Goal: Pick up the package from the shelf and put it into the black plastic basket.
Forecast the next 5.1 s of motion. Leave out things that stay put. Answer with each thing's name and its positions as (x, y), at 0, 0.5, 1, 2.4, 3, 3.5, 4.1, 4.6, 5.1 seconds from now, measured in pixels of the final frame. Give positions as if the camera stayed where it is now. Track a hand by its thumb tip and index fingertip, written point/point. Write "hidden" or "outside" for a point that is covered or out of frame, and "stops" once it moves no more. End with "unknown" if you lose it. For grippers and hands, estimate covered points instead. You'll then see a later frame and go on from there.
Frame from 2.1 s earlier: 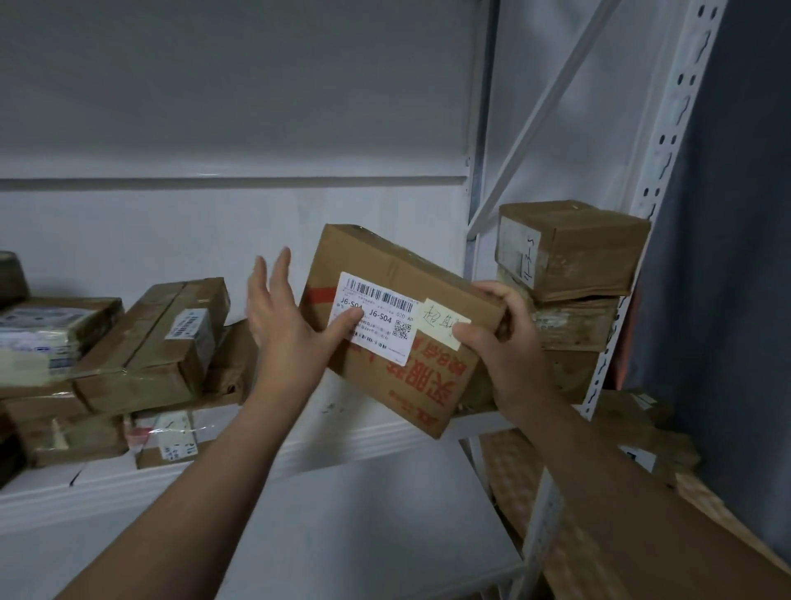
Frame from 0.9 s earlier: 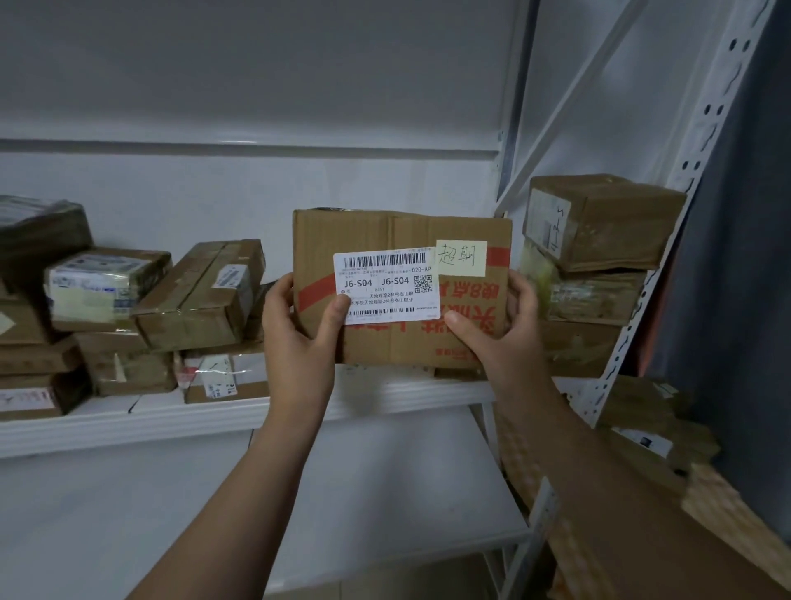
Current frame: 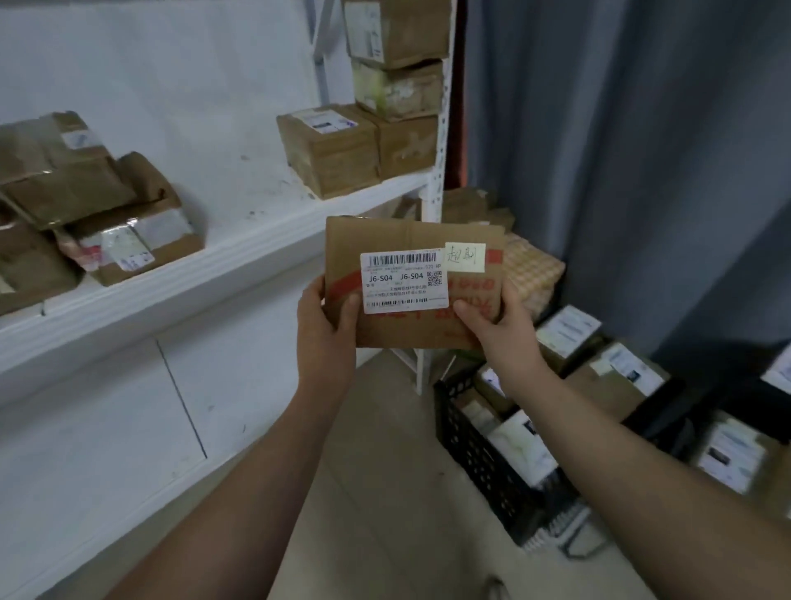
cardboard box with red print: (414, 283) (670, 398) outside (753, 452) (747, 449) (757, 449) stops
left hand: (351, 292)/(331, 272) (617, 397)/(584, 362) outside (756, 482)/(705, 438) (749, 494)/(730, 454) (675, 450)/(655, 429) (413, 312)/(401, 287) (338, 194)/(327, 164) (321, 164)/(316, 124)
right hand: (458, 302)/(473, 272) (767, 460)/outside outside outside outside/(784, 443) (744, 423)/(729, 405) (461, 291)/(448, 273) (405, 168)/(395, 147) (367, 146)/(370, 119)

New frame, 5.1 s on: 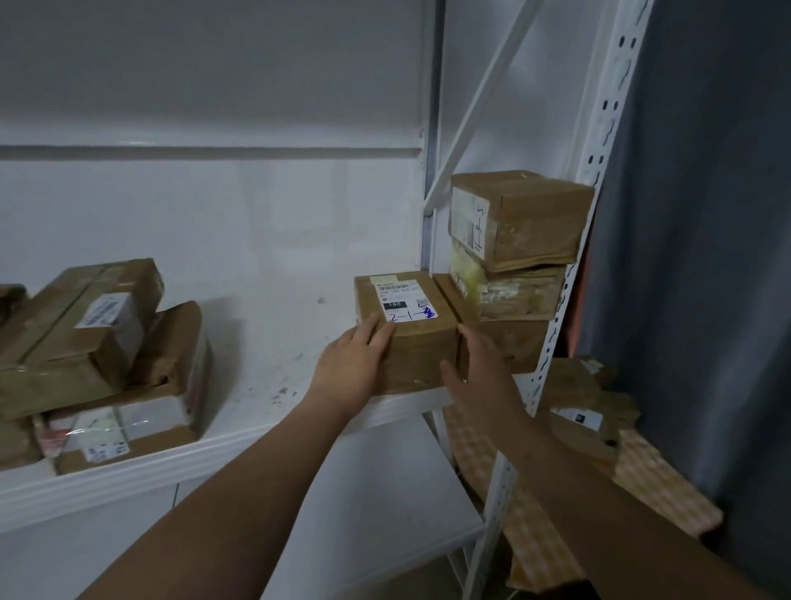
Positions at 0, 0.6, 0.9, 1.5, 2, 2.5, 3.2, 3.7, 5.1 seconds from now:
taped cardboard box labeled 150: (407, 329) (366, 309) (358, 300) (349, 303) (328, 341) (313, 548) hidden hidden hidden
left hand: (381, 358)/(389, 311) (350, 358)/(336, 350) (328, 341)/(325, 315) (317, 347)/(311, 319) (294, 389)/(296, 361) (276, 572)/(283, 524) unknown
right hand: (442, 356)/(456, 320) (395, 350)/(427, 326) (384, 364)/(413, 314) (377, 364)/(406, 315) (366, 382)/(392, 339) (381, 583)/(420, 521) unknown

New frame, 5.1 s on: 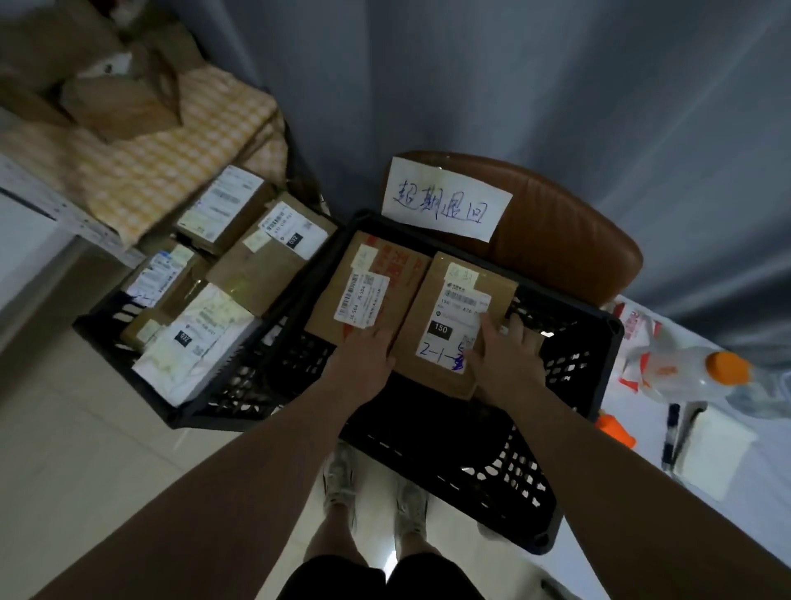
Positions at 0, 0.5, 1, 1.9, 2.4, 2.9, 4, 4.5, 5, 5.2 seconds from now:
taped cardboard box labeled 150: (452, 324) (433, 314) hidden hidden hidden hidden hidden hidden hidden hidden
left hand: (393, 351)/(389, 325) (126, 328)/(117, 286) outside unknown
right hand: (465, 344)/(485, 306) (203, 280)/(199, 246) outside unknown

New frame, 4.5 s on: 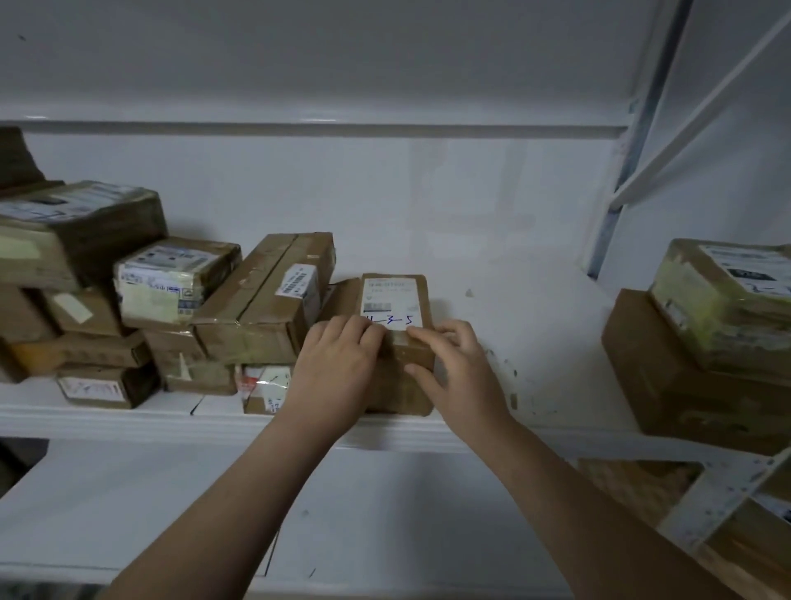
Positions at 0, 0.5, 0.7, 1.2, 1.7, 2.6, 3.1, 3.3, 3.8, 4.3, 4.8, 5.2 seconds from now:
yellow-taped box marked 2-1-8: (735, 303) (735, 303) (735, 303) (772, 306) (781, 269) (617, 286) (512, 322) (479, 334) (475, 347) (482, 361) stops
cardboard box labeled 070: (692, 384) (692, 384) (692, 384) (692, 384) (692, 384) (692, 384) (692, 384) (692, 384) (692, 384) (692, 384) (710, 373) (696, 372)
left hand: (362, 369)/(371, 345) (487, 340)/(484, 323) (585, 362)/(583, 333) (776, 339)/(749, 282) (729, 321)/(717, 298) (596, 380)/(573, 319) (440, 367)/(427, 323) (414, 372)/(413, 331) (429, 356)/(431, 324) (665, 392)/(663, 357) (692, 387)/(690, 377) (673, 408)/(644, 368)
right hand: (411, 366)/(410, 328) (547, 353)/(542, 309) (674, 362)/(672, 324) outside outside (616, 389)/(662, 319) (522, 370)/(534, 323) (490, 375)/(508, 339) (491, 374)/(499, 329) (750, 411)/(762, 371) (789, 405)/outside (758, 423)/(787, 406)

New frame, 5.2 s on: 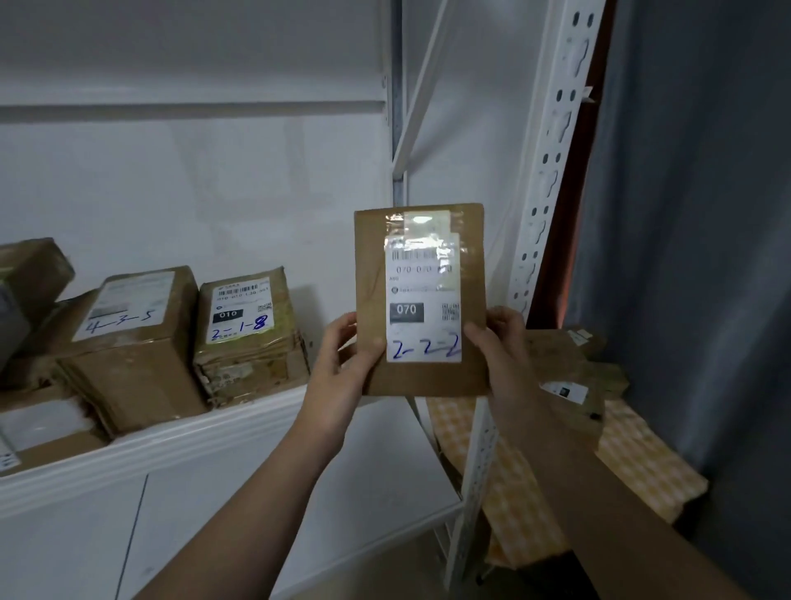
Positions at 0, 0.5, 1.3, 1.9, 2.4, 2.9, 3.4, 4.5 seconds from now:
cardboard box labeled 070: (421, 301) (389, 329) outside hidden hidden hidden hidden hidden
left hand: (389, 335)/(370, 308) (354, 346)/(340, 306) outside unknown
right hand: (454, 329)/(474, 310) (436, 333)/(454, 287) outside unknown

